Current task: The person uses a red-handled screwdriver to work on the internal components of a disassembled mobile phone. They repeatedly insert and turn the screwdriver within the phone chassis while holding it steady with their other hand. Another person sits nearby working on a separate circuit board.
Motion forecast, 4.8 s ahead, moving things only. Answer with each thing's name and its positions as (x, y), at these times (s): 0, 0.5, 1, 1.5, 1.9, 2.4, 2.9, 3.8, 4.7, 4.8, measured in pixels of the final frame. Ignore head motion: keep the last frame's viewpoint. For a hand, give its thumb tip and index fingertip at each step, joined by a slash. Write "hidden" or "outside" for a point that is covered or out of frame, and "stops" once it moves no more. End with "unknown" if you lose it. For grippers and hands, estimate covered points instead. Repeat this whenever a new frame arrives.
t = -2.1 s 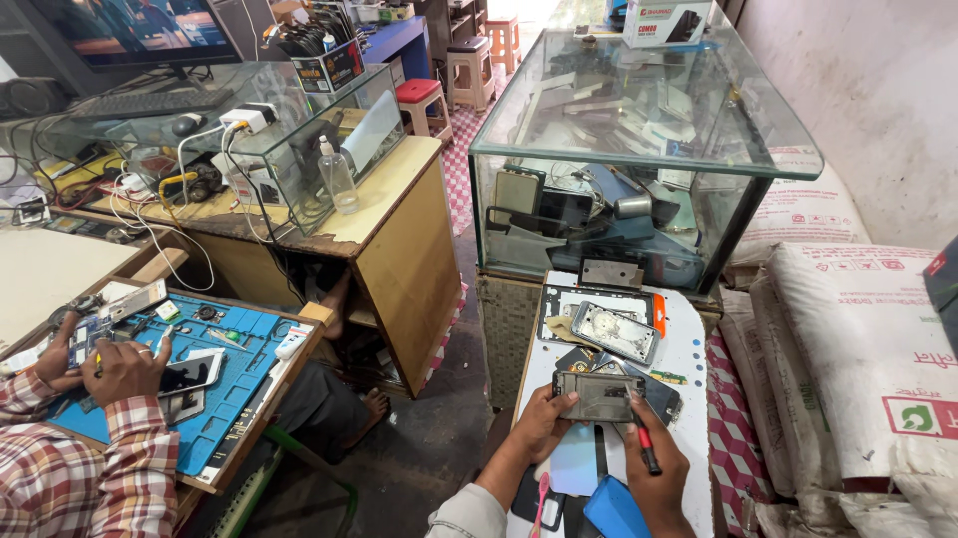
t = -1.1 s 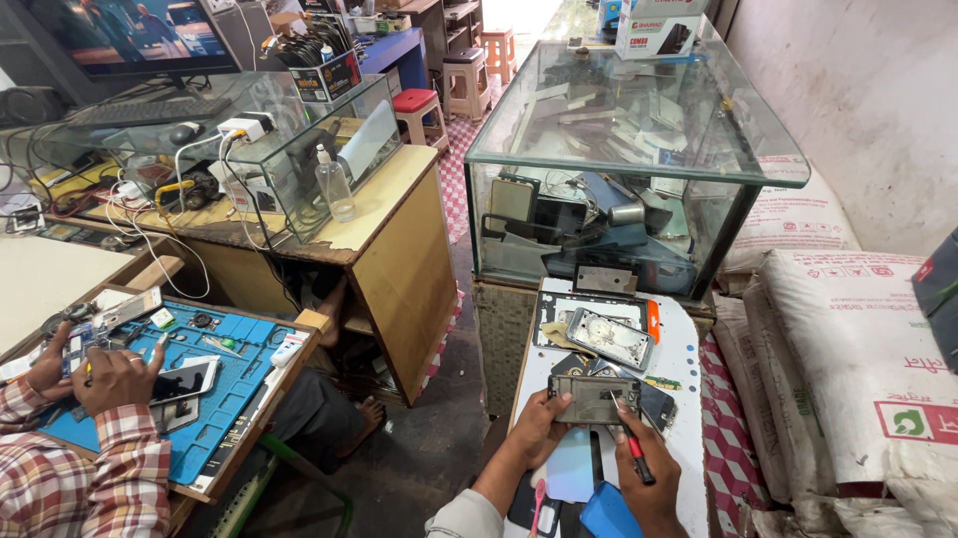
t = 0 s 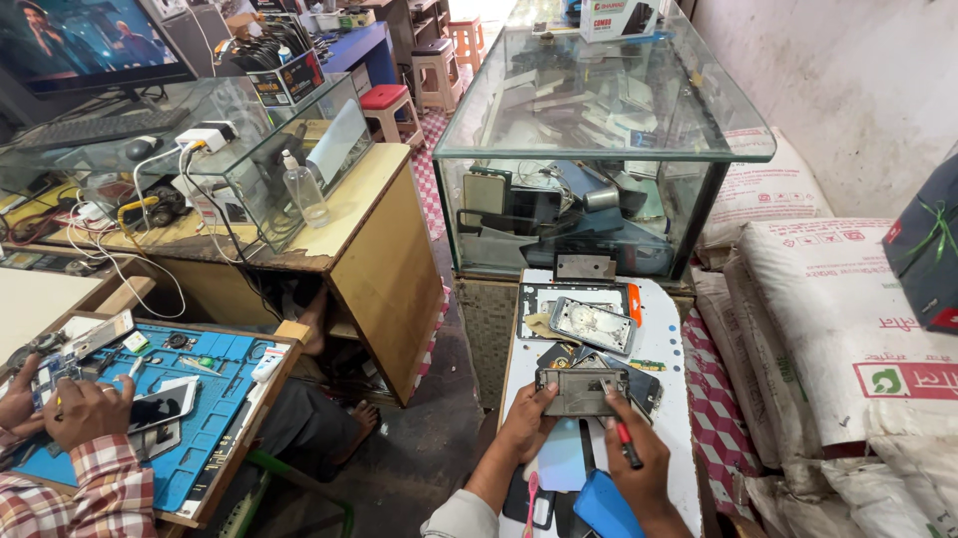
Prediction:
left hand: (553, 383)/(569, 384) (552, 381)/(568, 383) (550, 380)/(567, 382) (551, 380)/(568, 381) (549, 379)/(567, 381) (549, 378)/(566, 381) (551, 392)/(568, 393) (562, 395)/(568, 393) (570, 395)/(576, 395) (569, 394)/(575, 394)

